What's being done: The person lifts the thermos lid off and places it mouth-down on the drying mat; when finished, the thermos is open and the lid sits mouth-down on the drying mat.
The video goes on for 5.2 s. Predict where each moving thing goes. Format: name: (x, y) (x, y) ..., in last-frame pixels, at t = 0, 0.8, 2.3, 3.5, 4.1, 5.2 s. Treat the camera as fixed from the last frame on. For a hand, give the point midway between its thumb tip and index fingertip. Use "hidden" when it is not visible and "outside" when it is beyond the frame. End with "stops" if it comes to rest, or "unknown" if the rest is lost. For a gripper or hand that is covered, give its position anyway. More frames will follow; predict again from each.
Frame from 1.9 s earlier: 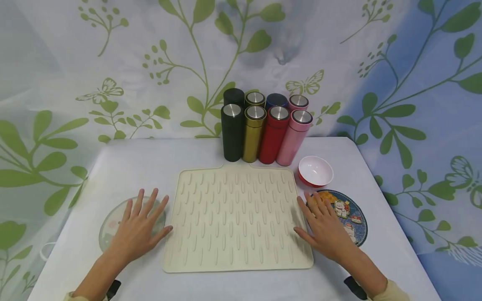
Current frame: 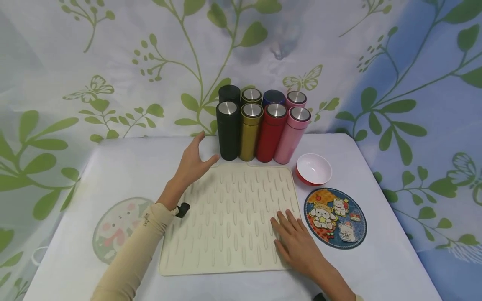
matte black thermos body: (229, 137) (229, 136) (212, 140) (194, 199) (196, 207) (198, 202)
black lid with silver top: (227, 110) (227, 111) (224, 122) (231, 188) (237, 200) (240, 198)
left hand: (214, 144) (231, 124) (220, 137) (218, 194) (221, 204) (223, 202)
right hand: (276, 232) (278, 233) (277, 232) (260, 208) (233, 198) (234, 195)

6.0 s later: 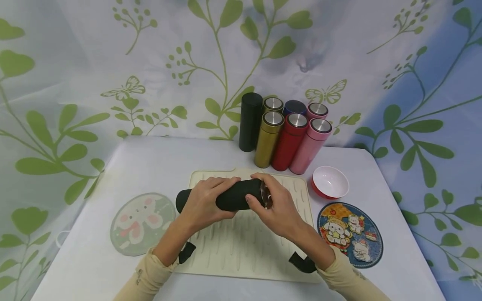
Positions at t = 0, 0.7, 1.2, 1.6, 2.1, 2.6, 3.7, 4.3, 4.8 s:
left hand: (241, 196) (241, 203) (241, 197) (243, 202) (243, 204) (245, 206) (241, 192) (239, 201) (238, 201)
right hand: (252, 188) (252, 192) (253, 184) (253, 186) (252, 186) (252, 192) (256, 184) (248, 199) (248, 207)

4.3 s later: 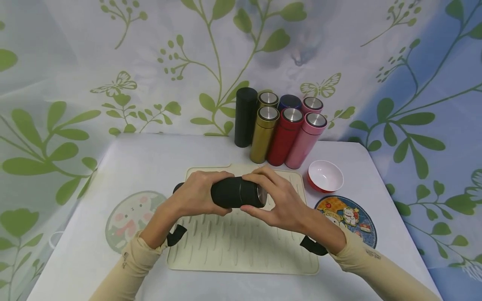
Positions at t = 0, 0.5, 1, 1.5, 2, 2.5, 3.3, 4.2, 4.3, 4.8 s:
matte black thermos body: (216, 193) (215, 193) (213, 192) (210, 192) (210, 192) (205, 192) (199, 192) (181, 177) (173, 175) (151, 161)
black lid with silver top: (254, 193) (251, 193) (250, 190) (249, 187) (247, 188) (244, 188) (237, 187) (237, 178) (234, 181) (211, 182)
left hand: (236, 197) (235, 198) (233, 196) (230, 193) (229, 194) (224, 192) (219, 192) (195, 181) (188, 176) (158, 155)
right hand: (245, 196) (245, 204) (246, 194) (248, 185) (245, 193) (242, 183) (237, 177) (236, 180) (234, 182) (210, 183)

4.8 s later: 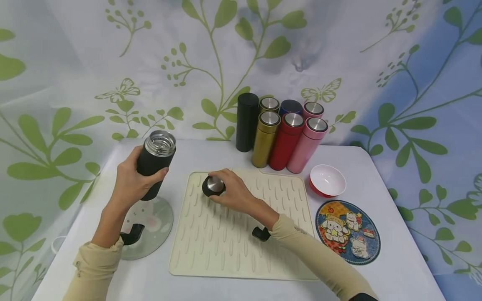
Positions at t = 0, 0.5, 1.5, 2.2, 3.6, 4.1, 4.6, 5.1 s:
matte black thermos body: (154, 165) (142, 151) (112, 132) (112, 127) (122, 130) stops
left hand: (161, 159) (146, 142) (113, 121) (112, 117) (115, 137) (172, 141) (216, 132) (239, 125)
right hand: (212, 187) (204, 184) (233, 195) (285, 243) (289, 253) stops

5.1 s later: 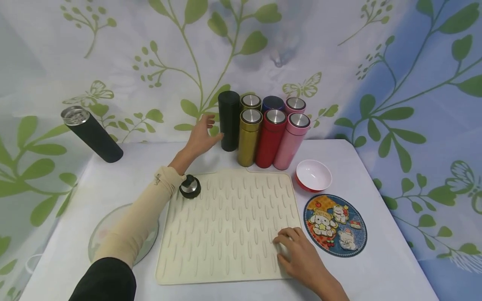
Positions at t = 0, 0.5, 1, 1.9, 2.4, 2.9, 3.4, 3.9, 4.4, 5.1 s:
glossy black thermos body: (230, 125) (230, 126) (228, 126) (217, 138) (205, 150) (203, 175) (209, 199) (204, 210) (197, 218) (196, 216)
all-black thermos lid: (229, 99) (229, 100) (227, 102) (209, 122) (191, 112) (210, 142) (245, 184) (248, 203) (234, 209) (238, 206)
left hand: (222, 125) (230, 119) (231, 123) (222, 135) (210, 142) (210, 170) (222, 197) (218, 209) (210, 216) (211, 215)
right hand: (279, 251) (280, 251) (280, 251) (280, 251) (280, 250) (279, 250) (264, 214) (240, 199) (227, 213) (232, 204)

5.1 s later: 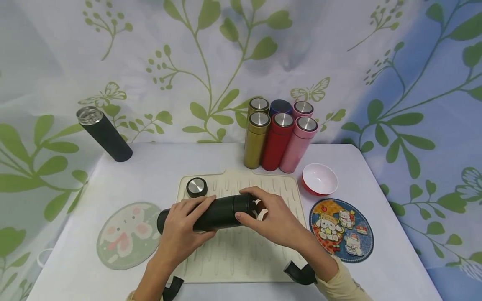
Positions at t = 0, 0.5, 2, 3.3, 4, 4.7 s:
glossy black thermos body: (203, 216) (201, 217) (153, 200) (138, 201) (100, 182) (86, 162)
all-black thermos lid: (246, 207) (243, 209) (215, 226) (194, 226) stops
left hand: (218, 215) (218, 217) (162, 198) (145, 198) (104, 181) (88, 158)
right hand: (240, 205) (242, 199) (212, 227) (212, 226) (288, 250) (294, 251)

